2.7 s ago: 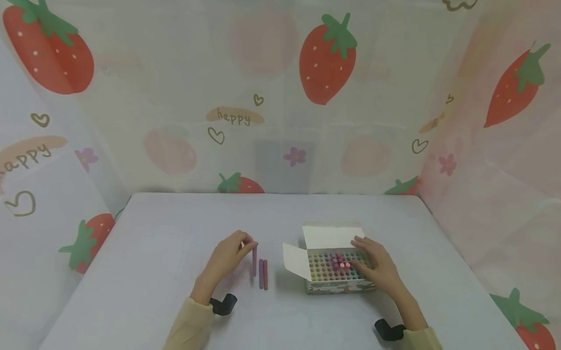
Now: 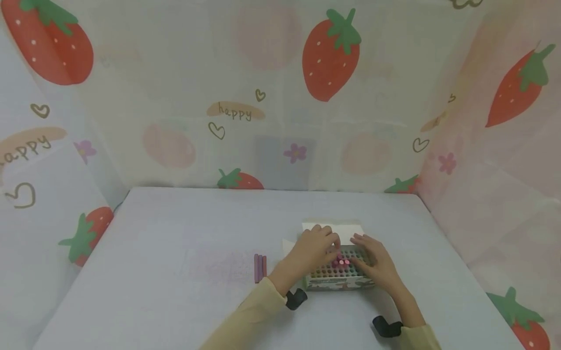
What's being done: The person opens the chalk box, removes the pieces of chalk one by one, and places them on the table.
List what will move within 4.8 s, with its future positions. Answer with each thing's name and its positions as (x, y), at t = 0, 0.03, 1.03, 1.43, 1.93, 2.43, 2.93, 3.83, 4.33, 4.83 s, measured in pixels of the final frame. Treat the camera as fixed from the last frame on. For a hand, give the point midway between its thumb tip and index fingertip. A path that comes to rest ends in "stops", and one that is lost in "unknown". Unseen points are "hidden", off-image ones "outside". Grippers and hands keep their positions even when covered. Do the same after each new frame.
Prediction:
bright pink chalk stick: (347, 262) (347, 262) (347, 263) (350, 256) (347, 249) (331, 238) (313, 237) (275, 235) (255, 252) (249, 271)
left hand: (331, 245) (332, 246) (340, 255) (342, 248) (338, 239) (323, 228) (307, 224) (269, 220) (253, 234) (247, 249)

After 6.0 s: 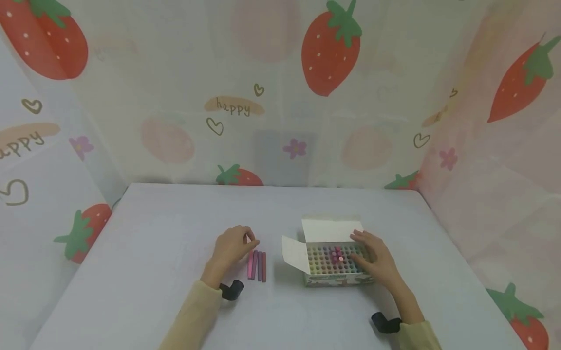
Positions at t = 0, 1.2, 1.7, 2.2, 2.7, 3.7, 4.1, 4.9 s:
dark rose chalk stick: hidden hidden hidden hidden hidden (337, 249) (337, 245) (325, 235)
left hand: (255, 237) (324, 233) (340, 230) (332, 241) (332, 243) (332, 237) (330, 230) (317, 221)

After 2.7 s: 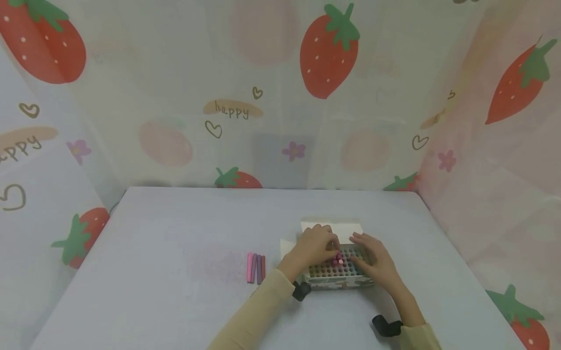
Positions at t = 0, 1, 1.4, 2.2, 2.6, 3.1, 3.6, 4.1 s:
dark rose chalk stick: hidden (337, 252) (336, 248) (324, 238) (310, 237) (294, 232) (272, 226) (247, 244)
left hand: (331, 246) (332, 239) (329, 232) (317, 224) (304, 223) (288, 218) (267, 215) (246, 228)

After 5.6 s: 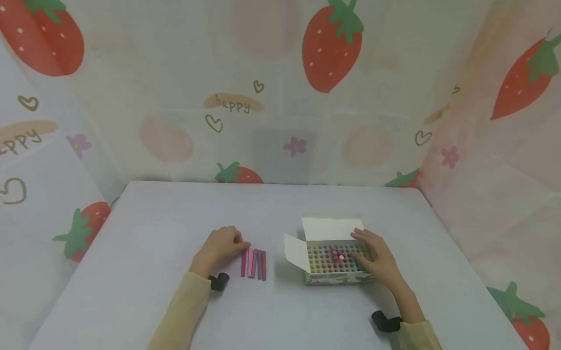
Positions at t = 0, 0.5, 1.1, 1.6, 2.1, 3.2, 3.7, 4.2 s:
deep magenta chalk stick: hidden hidden hidden hidden (340, 251) (342, 245) (323, 232) (283, 226)
left hand: (244, 242) (265, 223) (323, 233) (335, 244) (334, 245) (336, 234) (316, 221) (277, 215)

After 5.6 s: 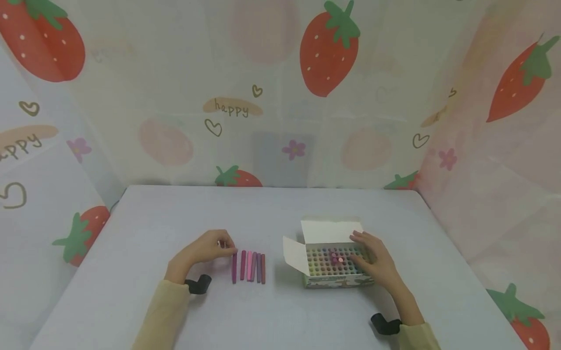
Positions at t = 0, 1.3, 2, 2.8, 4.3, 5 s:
pale pink chalk stick: (340, 261) (340, 261) (340, 261) (340, 259) (346, 253) (327, 238)
left hand: (235, 246) (242, 238) (294, 228) (334, 250) (338, 243) (318, 227)

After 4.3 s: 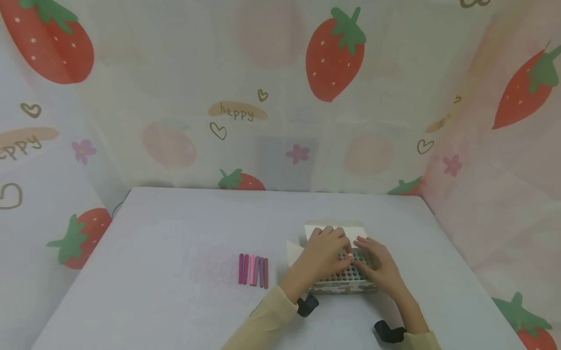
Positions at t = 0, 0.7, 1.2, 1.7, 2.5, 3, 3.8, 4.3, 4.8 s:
pale pink chalk stick: (350, 258) (331, 242) (301, 235) (272, 233) (244, 247) (235, 264) (234, 269) (235, 268) hidden
left hand: (342, 248) (323, 232) (294, 223) (266, 222) (242, 234) (234, 244) (235, 247) (245, 238) (276, 233)

